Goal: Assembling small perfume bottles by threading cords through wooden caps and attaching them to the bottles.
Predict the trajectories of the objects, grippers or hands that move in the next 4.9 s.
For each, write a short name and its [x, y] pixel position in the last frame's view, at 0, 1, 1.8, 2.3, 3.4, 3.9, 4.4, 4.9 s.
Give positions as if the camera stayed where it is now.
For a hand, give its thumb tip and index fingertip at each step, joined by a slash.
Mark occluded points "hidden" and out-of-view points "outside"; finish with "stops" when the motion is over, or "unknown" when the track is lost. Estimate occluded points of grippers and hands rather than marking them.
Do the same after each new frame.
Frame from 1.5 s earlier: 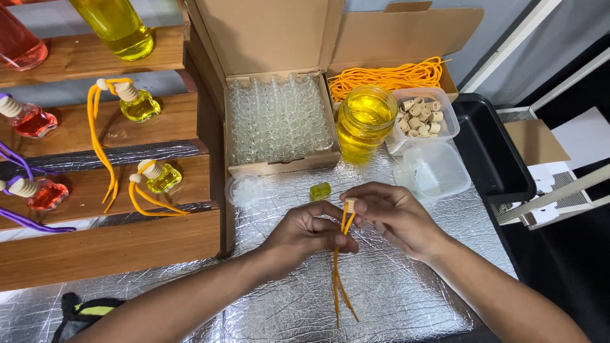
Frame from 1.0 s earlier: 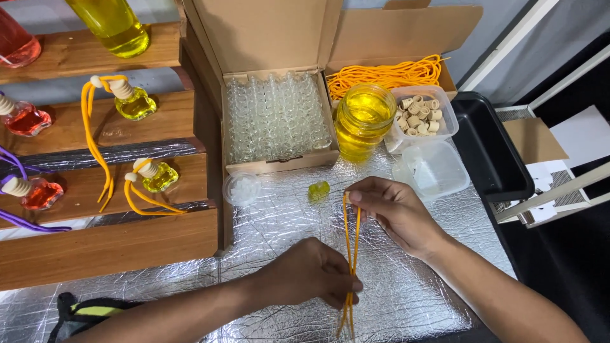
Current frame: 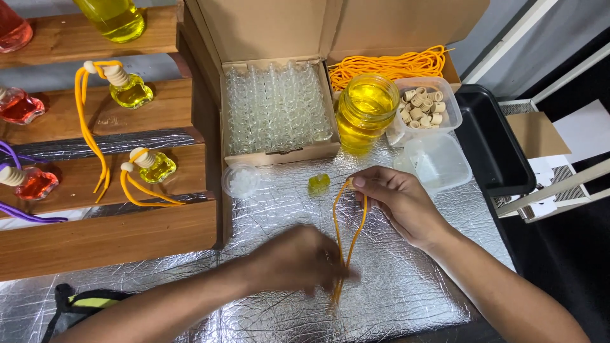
small glass bottle of yellow perfume: [319, 184] [344, 218] [324, 210] [338, 209] [335, 210] [334, 211] [336, 208] [339, 207]
wooden bottle cap: [355, 183] [348, 189] [353, 186] [343, 195] [347, 197] [344, 201] [346, 198] [349, 195]
orange cord: [345, 252] [348, 243] [355, 230] [347, 234] [353, 238] [349, 239] [351, 234] [352, 232]
left hand: [355, 274]/[344, 281] [346, 218]/[352, 211] [338, 220]/[325, 211] [341, 214]/[343, 203] [334, 212]/[344, 199] [347, 227]/[339, 201] [342, 217]/[342, 202] [340, 218]/[341, 199]
right hand: [357, 186]/[350, 180] [350, 189]/[343, 178] [353, 192]/[350, 177] [346, 200]/[339, 182] [349, 207]/[345, 186] [345, 210]/[339, 190] [347, 206]/[341, 186] [350, 204]/[346, 184]

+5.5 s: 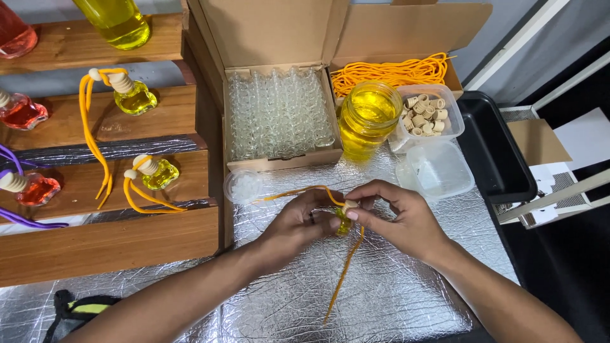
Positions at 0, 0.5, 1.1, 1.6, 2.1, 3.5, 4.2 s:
wooden bottle cap: [351, 206] [351, 206] [351, 208] [353, 205] [348, 214] [350, 221] [349, 212]
orange cord: [356, 244] [355, 245] [348, 251] [345, 245] [347, 252] [346, 254] [339, 265]
left hand: [339, 221]/[340, 209] [340, 218]/[340, 211] [336, 203]/[339, 204] [349, 229]/[348, 217] [348, 232]/[339, 221] [352, 241]/[342, 226] [342, 222]/[351, 233]
right hand: [349, 215]/[347, 196] [349, 215]/[348, 195] [350, 215]/[349, 196] [352, 211]/[345, 192] [344, 217]/[347, 215] [347, 224]/[340, 217] [346, 213]/[337, 207]

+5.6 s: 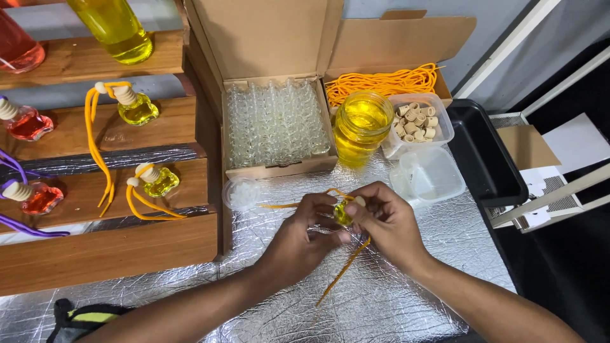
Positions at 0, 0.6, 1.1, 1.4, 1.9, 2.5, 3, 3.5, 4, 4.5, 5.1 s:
small glass bottle of yellow perfume: [343, 212] [335, 226] [329, 211] [333, 208] [318, 199] [333, 207] [331, 206] [318, 212] [317, 206] stops
wooden bottle cap: [358, 202] [325, 219] [321, 201] [331, 194] [317, 187] [344, 198] [343, 198] [320, 204] [322, 198] [322, 196] [322, 201]
orange cord: [358, 251] [339, 245] [320, 238] [323, 231] [343, 216] [348, 230] [359, 223] [354, 273] [350, 241] [350, 238] [340, 231]
left hand: [349, 235]/[338, 210] [330, 228]/[341, 226] [335, 222]/[324, 198] [315, 203]/[330, 194] [323, 215]/[320, 186] [320, 213]/[329, 194] [328, 222]/[331, 188] [320, 218]/[326, 190] stops
right hand: [347, 211]/[349, 204] [351, 220]/[338, 219] [333, 227]/[329, 203] [335, 223]/[338, 207] [334, 232]/[347, 233] [334, 228]/[355, 238] [339, 216]/[346, 195] [331, 225]/[323, 196] [354, 213]/[347, 201] [477, 101]/[465, 101] [443, 116]/[431, 124]

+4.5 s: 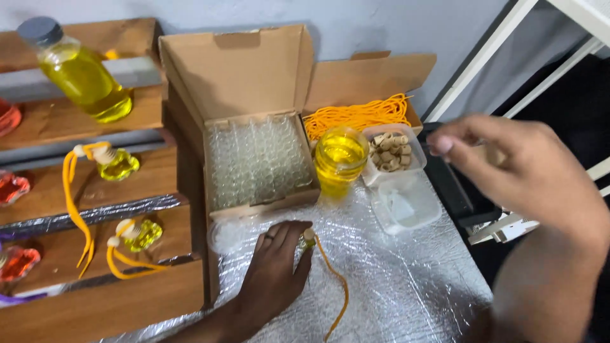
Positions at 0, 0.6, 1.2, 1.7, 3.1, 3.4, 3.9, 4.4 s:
orange cord: [338, 274] [329, 265] [331, 265] [339, 279] [291, 257] [295, 241] [310, 259] [311, 267]
left hand: [310, 251]/[313, 227] [311, 252]/[312, 225] [313, 252]/[312, 221] [317, 303]/[327, 293] [292, 327]/[294, 330] [304, 287]/[310, 287] [310, 259]/[316, 256] [311, 265]/[314, 256]
right hand: [441, 148]/[431, 146] [415, 149]/[406, 156] [403, 162]/[396, 152] [385, 206]/[396, 213] [323, 274]/[324, 267] [328, 257]/[327, 256] [320, 259]/[320, 259] [317, 265]/[315, 265]

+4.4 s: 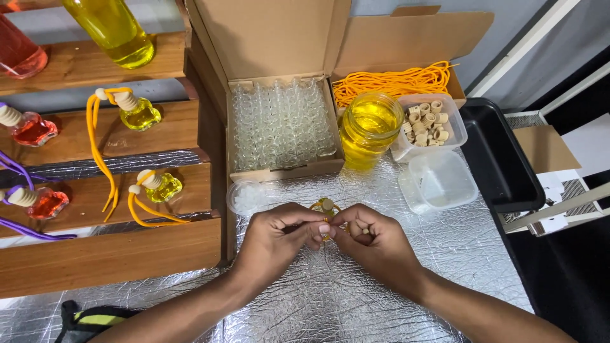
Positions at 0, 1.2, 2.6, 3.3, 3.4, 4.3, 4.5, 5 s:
orange cord: [326, 234] [326, 243] [325, 245] [320, 248] [317, 248] [327, 248] [331, 237] [369, 212]
small wooden bead: [365, 231] [341, 210] [333, 222] [330, 225] [328, 226] hidden hidden [335, 220]
left hand: [326, 232]/[329, 224] [325, 229]/[328, 218] [325, 233]/[325, 224] [325, 235]/[323, 225] [324, 233]/[316, 214] [331, 241]/[329, 232] [335, 240]/[341, 223] [333, 224]/[335, 219]
right hand: [332, 233]/[330, 234] [347, 216]/[336, 204] [340, 225]/[334, 213] [338, 234]/[332, 214] [336, 236]/[329, 222] [336, 234]/[334, 230] [342, 230]/[341, 226] [411, 198]/[407, 206]

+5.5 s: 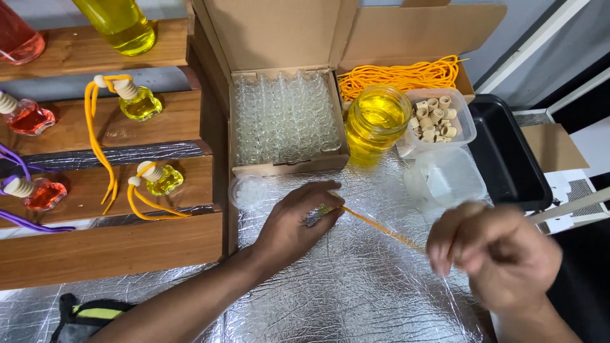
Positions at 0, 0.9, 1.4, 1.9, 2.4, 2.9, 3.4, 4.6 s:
small glass bottle of yellow perfume: [325, 207] [335, 212] [343, 213] [345, 220] [348, 218] [340, 214] [341, 199] [326, 197]
wooden bottle cap: [332, 201] [338, 203] [336, 205] [339, 215] [342, 209] [339, 204] [347, 191] [326, 189]
orange cord: [381, 228] [334, 263] [315, 256] [286, 266] [287, 271] [277, 275] [303, 193] [284, 196]
small wooden bead: [341, 208] [334, 213] [326, 209] [326, 218] [330, 213] [328, 206] [337, 191] [316, 190]
left hand: [339, 214]/[340, 207] [326, 226]/[332, 184] [313, 203]/[325, 202] [321, 213]/[325, 223] [324, 219]/[326, 220] [320, 214]/[325, 207] [308, 208]/[309, 177] [299, 240]/[311, 232]
right hand: [463, 256]/[462, 255] [349, 225]/[341, 189] [334, 228]/[336, 199] [332, 237]/[341, 218] [339, 231]/[349, 215] [341, 224]/[344, 207] [352, 207]/[350, 190] [342, 206]/[331, 184]

